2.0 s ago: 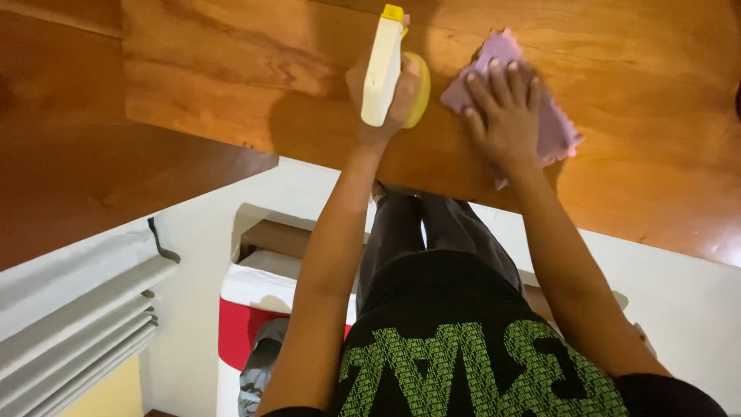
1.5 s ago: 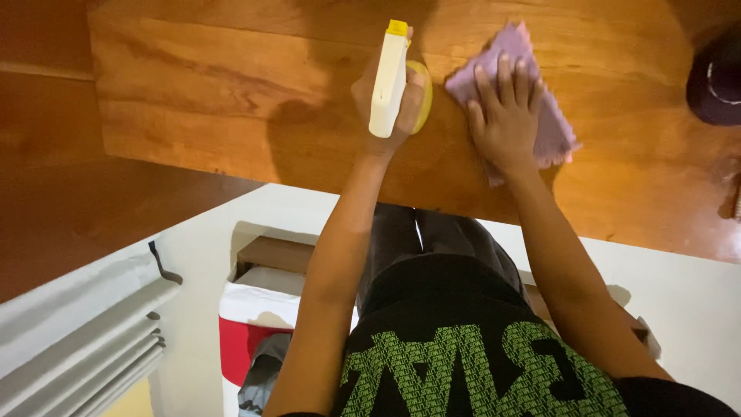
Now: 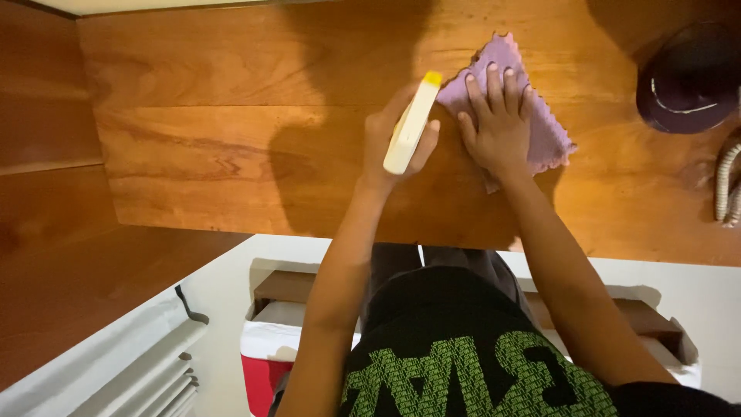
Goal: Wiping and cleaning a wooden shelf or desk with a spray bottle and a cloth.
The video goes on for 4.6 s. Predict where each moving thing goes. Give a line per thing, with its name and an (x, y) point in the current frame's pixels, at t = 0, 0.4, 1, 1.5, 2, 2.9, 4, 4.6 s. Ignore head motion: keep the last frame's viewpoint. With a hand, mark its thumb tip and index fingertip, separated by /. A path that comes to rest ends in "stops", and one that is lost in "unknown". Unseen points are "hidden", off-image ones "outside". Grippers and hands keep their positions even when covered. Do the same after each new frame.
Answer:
yellow spray bottle with white trigger head: (412, 124) (438, 124) (406, 99) (386, 107) (393, 129) (410, 117) (433, 96) (427, 122)
purple cleaning cloth: (507, 109) (571, 106) (501, 81) (545, 65) (482, 54) (576, 92) (570, 123) (529, 132)
left hand: (432, 126)/(425, 84) (447, 142)/(444, 131) (424, 106)/(419, 70) (409, 105)/(397, 62) (415, 124)/(408, 80) (431, 113)/(423, 69) (457, 92)/(450, 54) (451, 106)/(444, 110)
right hand: (461, 114)/(471, 76) (531, 90)/(555, 54) (452, 81)/(451, 51) (502, 48)/(517, 3) (436, 44)/(439, 4) (544, 59)/(584, 30) (531, 109)/(564, 75) (487, 122)/(505, 85)

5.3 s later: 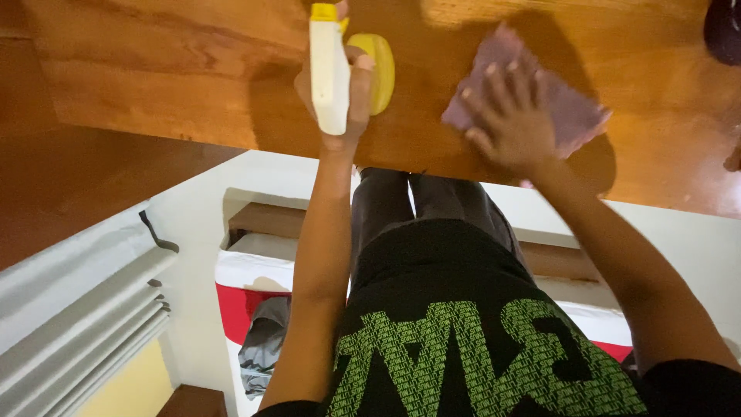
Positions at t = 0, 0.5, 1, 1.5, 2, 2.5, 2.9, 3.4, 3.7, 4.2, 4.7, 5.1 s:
yellow spray bottle with white trigger head: (340, 72) (327, 79) (339, 86) (332, 93) (332, 94) (337, 93) (344, 96) (333, 59) (344, 55) (348, 61) (345, 54) (349, 50)
purple cleaning cloth: (523, 102) (482, 102) (517, 132) (462, 143) (444, 120) (493, 43) (514, 27) (520, 62) (567, 3) (572, 38) (532, 4) outside
left hand: (367, 59)/(339, 15) (347, 71)/(326, 24) (361, 72)/(333, 29) (357, 85)/(348, 73) (356, 81)/(327, 46) (363, 79)/(337, 39) (366, 84)/(344, 40) (354, 51)/outside (366, 46)/outside (371, 43)/outside (375, 44)/(339, 0) (377, 43)/(346, 2)
right hand: (464, 138)/(467, 86) (428, 131)/(419, 96) (470, 174)/(455, 138) (429, 183)/(409, 160) (407, 156)/(392, 126) (440, 45)/(441, 3) (462, 13)/outside (467, 69)/(481, 24) outside (519, 39)/outside (475, 16)/outside outside

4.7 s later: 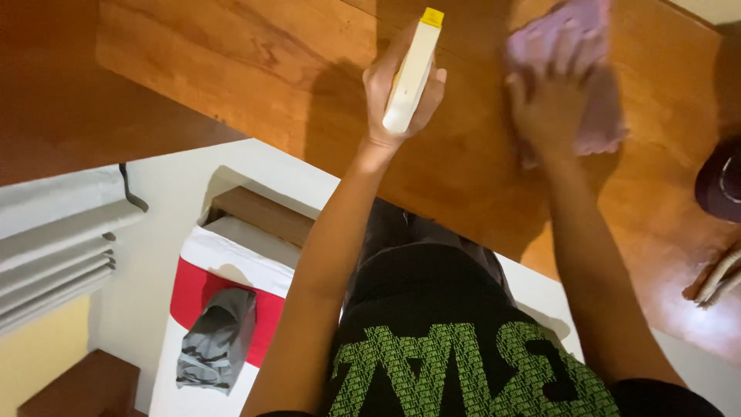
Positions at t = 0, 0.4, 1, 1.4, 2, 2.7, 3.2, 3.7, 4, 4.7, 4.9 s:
yellow spray bottle with white trigger head: (412, 72) (416, 70) (415, 90) (365, 93) (359, 94) (352, 101) (341, 100) (347, 91) (354, 90) (284, 107) (264, 112)
purple cleaning cloth: (566, 81) (525, 44) (501, 95) (516, 62) (492, 84) (460, 116) (453, 109) (524, 159) (441, 133) (410, 124) (407, 137)
left hand: (440, 72)/(426, 23) (443, 73)/(430, 27) (441, 88)/(430, 49) (389, 91)/(370, 47) (384, 94)/(363, 54) (374, 92)/(364, 91) (369, 76)/(362, 67) (366, 75)/(359, 71) (358, 76)/(353, 74) (302, 93)/(283, 66) (291, 101)/(253, 60)
right hand: (515, 75)/(537, 31) (476, 23)/outside (453, 98)/(457, 63) (462, 42)/(472, 2) (446, 76)/(452, 36) (408, 121)/(411, 83) (400, 122)/(406, 85) (473, 175)/(478, 138) (393, 157)/(393, 119) (365, 145)/(360, 113) (361, 161)/(354, 128)

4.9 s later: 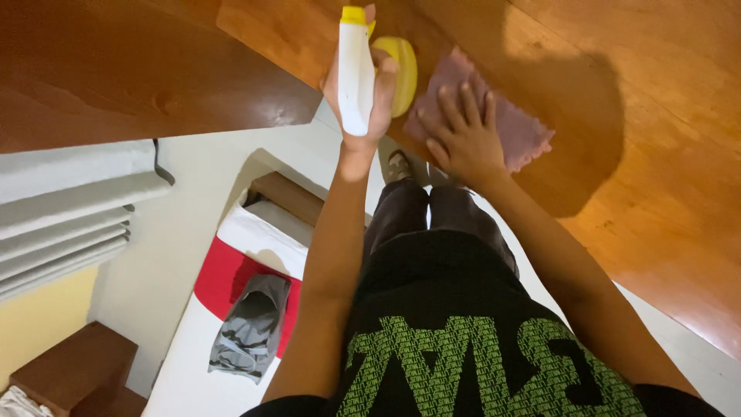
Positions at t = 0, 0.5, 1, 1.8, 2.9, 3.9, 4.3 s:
yellow spray bottle with white trigger head: (365, 73) (367, 59) outside outside outside outside outside
purple cleaning cloth: (476, 118) (482, 65) (507, 82) (597, 1) outside outside outside
left hand: (392, 64)/(368, 16) (380, 48)/(373, 4) outside outside outside outside outside
right hand: (426, 140)/(421, 106) (433, 68)/(436, 31) (466, 74)/(471, 41) outside outside outside outside

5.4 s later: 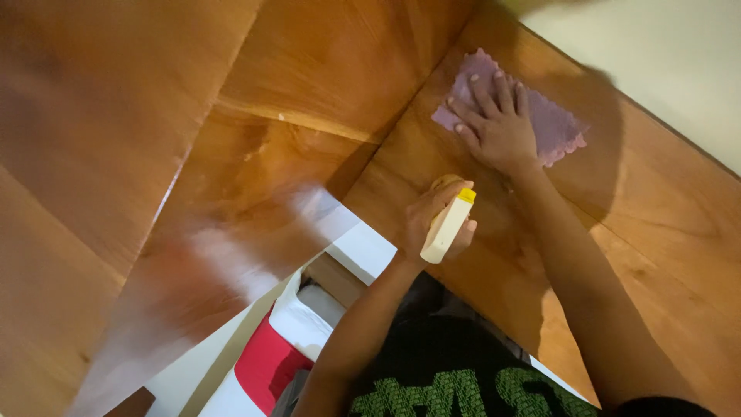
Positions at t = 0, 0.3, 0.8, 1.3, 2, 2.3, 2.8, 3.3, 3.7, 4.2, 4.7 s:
yellow spray bottle with white trigger head: (448, 224) (450, 219) (447, 226) (437, 238) (415, 253) (404, 257) (379, 271) (367, 270) (363, 271) (380, 250) (410, 228)
purple cleaning cloth: (507, 112) (517, 65) (513, 123) (558, 175) (559, 180) (501, 236) (500, 156) (456, 230) (449, 248) (509, 214) (531, 255)
left hand: (471, 222)/(469, 184) (472, 220)/(468, 180) (473, 223)/(467, 185) (459, 237)/(453, 213) (427, 266)/(419, 255) (419, 266)/(410, 270) (400, 269)/(394, 239) (390, 269)/(378, 236) (386, 264)/(374, 238) (399, 250)/(390, 221) (432, 227)/(422, 203)
right hand: (457, 125)/(453, 95) (468, 59)/(475, 19) (470, 121)/(473, 85) (515, 164)/(530, 129) (523, 164)/(537, 133) (462, 232)/(460, 202) (451, 157)/(460, 121) (408, 241)/(407, 208) (406, 263)/(399, 233) (464, 215)/(478, 180) (487, 248)/(501, 216)

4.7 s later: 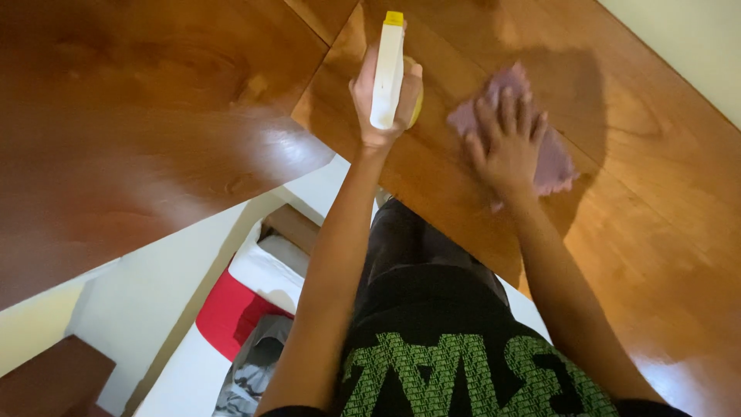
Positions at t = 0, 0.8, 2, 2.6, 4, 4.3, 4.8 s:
yellow spray bottle with white trigger head: (389, 73) (401, 75) (407, 55) (403, 65) (391, 84) (382, 81) (454, 94)
purple cleaning cloth: (513, 136) (531, 92) (546, 70) (530, 81) (432, 157) (493, 164) (522, 160)
left hand: (412, 73)/(401, 32) (425, 75)/(416, 27) (433, 54)/(417, 9) (426, 55)/(412, 19) (419, 64)/(409, 58) (404, 59)/(394, 52) (477, 100)/(477, 76)
right hand: (468, 135)/(482, 98) (486, 88)/(505, 49) (500, 69)/(517, 31) (483, 70)/(497, 32) (377, 180)/(376, 160) (448, 179)/(449, 144) (483, 156)/(496, 126)

